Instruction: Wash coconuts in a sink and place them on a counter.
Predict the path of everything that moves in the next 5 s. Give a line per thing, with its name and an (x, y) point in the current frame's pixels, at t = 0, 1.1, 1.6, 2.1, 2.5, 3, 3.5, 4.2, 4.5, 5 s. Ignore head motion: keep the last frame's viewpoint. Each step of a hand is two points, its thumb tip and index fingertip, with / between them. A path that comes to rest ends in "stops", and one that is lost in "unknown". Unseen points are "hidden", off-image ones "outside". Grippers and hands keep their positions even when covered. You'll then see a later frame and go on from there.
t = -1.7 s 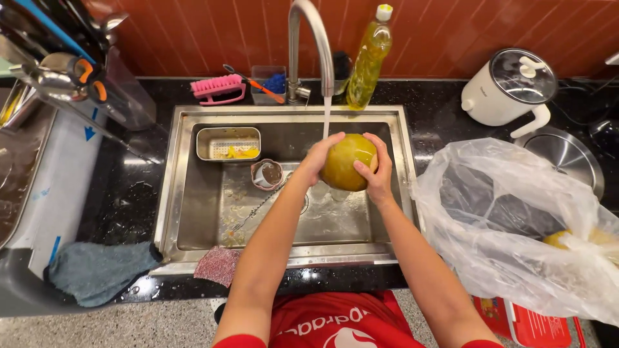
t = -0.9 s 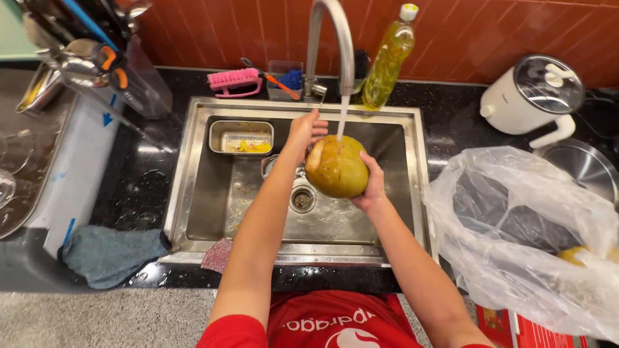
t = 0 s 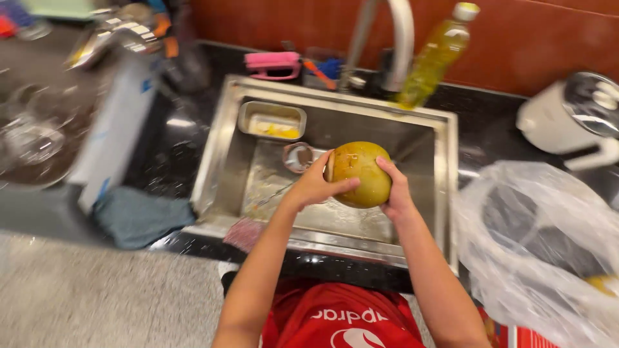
yellow-green coconut with trimmed end: (360, 174) (153, 151) stops
yellow-green coconut with trimmed end: (602, 290) (602, 290) (602, 290) (612, 303) (549, 247) (496, 280) (394, 194) (390, 172) (377, 162) (362, 144)
translucent plastic bag: (542, 246) (542, 246) (576, 278) (551, 287) (515, 258) (534, 253) (564, 261) (560, 251) stops
left hand: (355, 184)/(341, 152) (300, 197)/(300, 200) (572, 268)/(566, 265) outside (589, 288)/(582, 252) (504, 258)/(518, 272) (376, 195)/(402, 191) (389, 90)/(378, 63) (373, 90)/(367, 76) (350, 122)/(349, 125)
right hand: (379, 160)/(371, 155) (281, 155)/(285, 135) (605, 310)/(616, 306) outside outside outside outside (430, 172)/(401, 156) (417, 154)/(389, 145) (391, 123)/(374, 124)

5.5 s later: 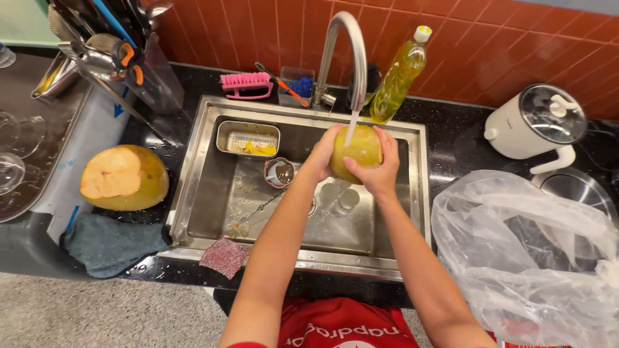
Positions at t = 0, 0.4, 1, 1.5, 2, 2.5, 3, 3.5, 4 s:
yellow-green coconut with trimmed end: (356, 153) (363, 153) (343, 155) (344, 146) (331, 159) (350, 173) (381, 187) (249, 197) (170, 221)
left hand: (338, 124)/(349, 132) (358, 140)/(349, 131) (329, 127)/(340, 136) (317, 138)/(320, 129) (302, 145)/(327, 145) (329, 121)/(327, 119) (322, 74)/(340, 90) (239, 177)/(257, 167) (128, 203)/(146, 199)
right hand: (347, 159)/(374, 129) (377, 146)/(383, 128) (338, 155)/(356, 128) (365, 127)/(356, 127) (345, 143)/(341, 134) (381, 161)/(355, 155) (421, 178)/(383, 165) (283, 180)/(284, 160) (238, 195)/(220, 193)

